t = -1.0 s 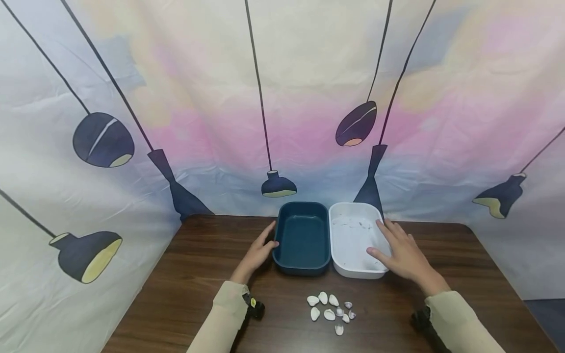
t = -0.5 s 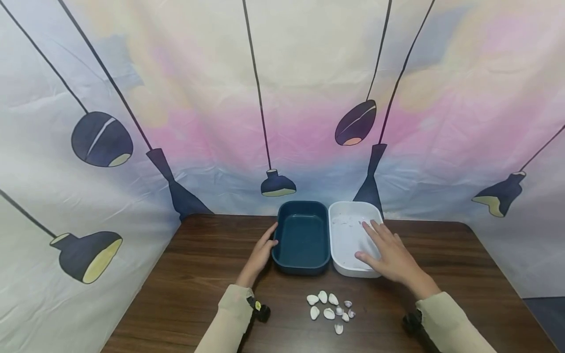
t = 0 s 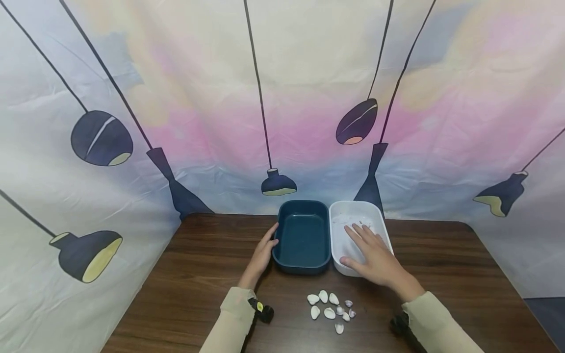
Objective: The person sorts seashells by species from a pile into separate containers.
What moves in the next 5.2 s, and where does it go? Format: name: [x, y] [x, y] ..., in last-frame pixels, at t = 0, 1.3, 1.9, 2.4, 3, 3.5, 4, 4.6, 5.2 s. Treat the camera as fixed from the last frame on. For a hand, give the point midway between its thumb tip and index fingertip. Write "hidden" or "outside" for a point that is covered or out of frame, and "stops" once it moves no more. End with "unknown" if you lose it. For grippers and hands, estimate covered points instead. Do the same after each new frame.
white seashell: [313, 298] [313, 298] [313, 298] [313, 299] [313, 299] [310, 290] [306, 275] [302, 258] [296, 250]
right hand: [337, 244] [305, 274] [303, 295] [304, 304] [303, 304] [299, 295] [296, 279] [291, 261] [288, 252]

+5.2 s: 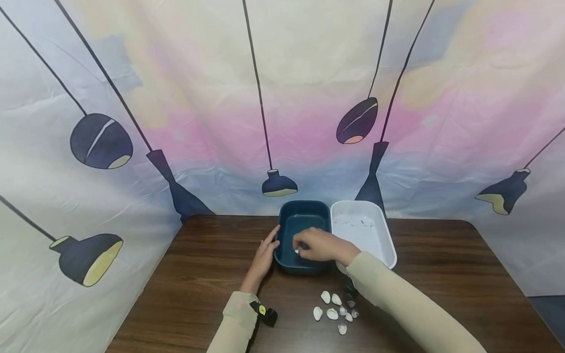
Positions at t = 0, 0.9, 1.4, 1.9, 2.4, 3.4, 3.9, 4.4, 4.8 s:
white seashell: [298, 251] [295, 244] [293, 242] [291, 239] [293, 232] stops
right hand: [289, 253] [288, 248] [286, 251] [283, 246] [283, 240] [290, 247] [294, 255] [299, 268] [302, 280]

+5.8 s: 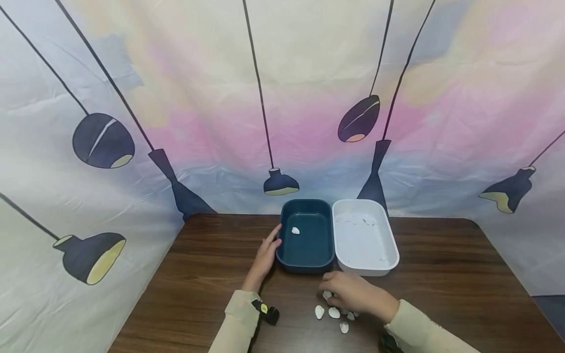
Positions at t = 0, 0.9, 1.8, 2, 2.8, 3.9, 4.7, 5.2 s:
white seashell: [327, 294] [327, 296] [317, 283] [316, 279] [310, 258] [306, 236] [304, 230] [304, 230]
right hand: [317, 302] [317, 303] [308, 289] [306, 284] [299, 263] [295, 240] [297, 237] [296, 235]

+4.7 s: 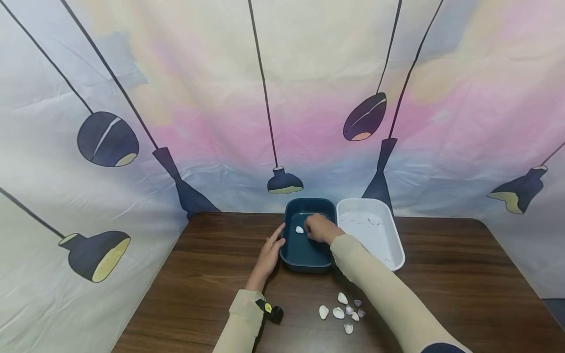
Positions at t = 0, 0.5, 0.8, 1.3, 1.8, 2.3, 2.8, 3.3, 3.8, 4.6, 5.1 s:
white seashell: [343, 298] [343, 298] [343, 298] [343, 298] [343, 298] [343, 298] [343, 298] [340, 297] [338, 297] [334, 295] [330, 286]
right hand: [301, 236] [300, 235] [301, 232] [303, 240] [307, 255] [318, 272] [330, 291] [338, 307] [335, 308] [331, 304] [325, 296]

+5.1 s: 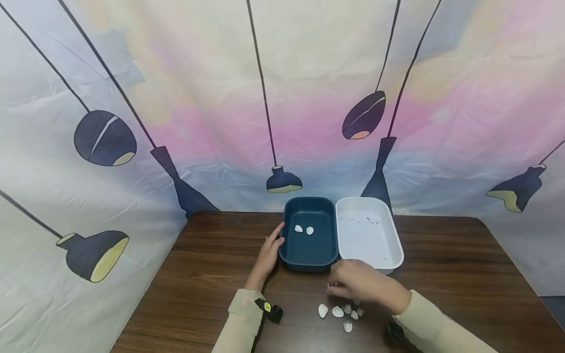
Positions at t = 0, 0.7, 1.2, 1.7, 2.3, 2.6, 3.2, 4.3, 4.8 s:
white seashell: [329, 285] [324, 271] hidden hidden hidden hidden [316, 233] stops
right hand: [325, 295] [320, 279] [316, 266] [309, 254] [311, 249] [312, 247] [311, 241] [313, 258] [312, 277]

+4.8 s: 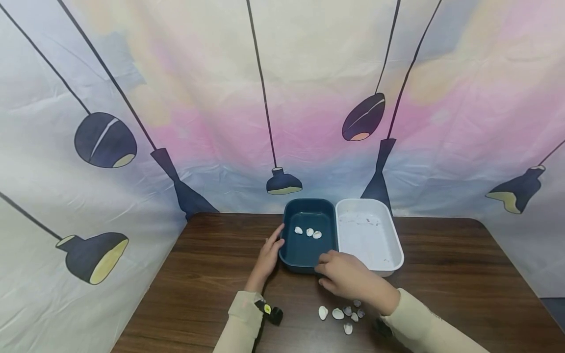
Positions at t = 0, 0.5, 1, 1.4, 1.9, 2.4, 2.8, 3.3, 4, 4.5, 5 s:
right hand: [312, 279] [321, 295] [328, 315] [332, 324] [327, 320] [324, 314] [324, 303] [313, 286] [297, 265] [292, 258] [293, 259]

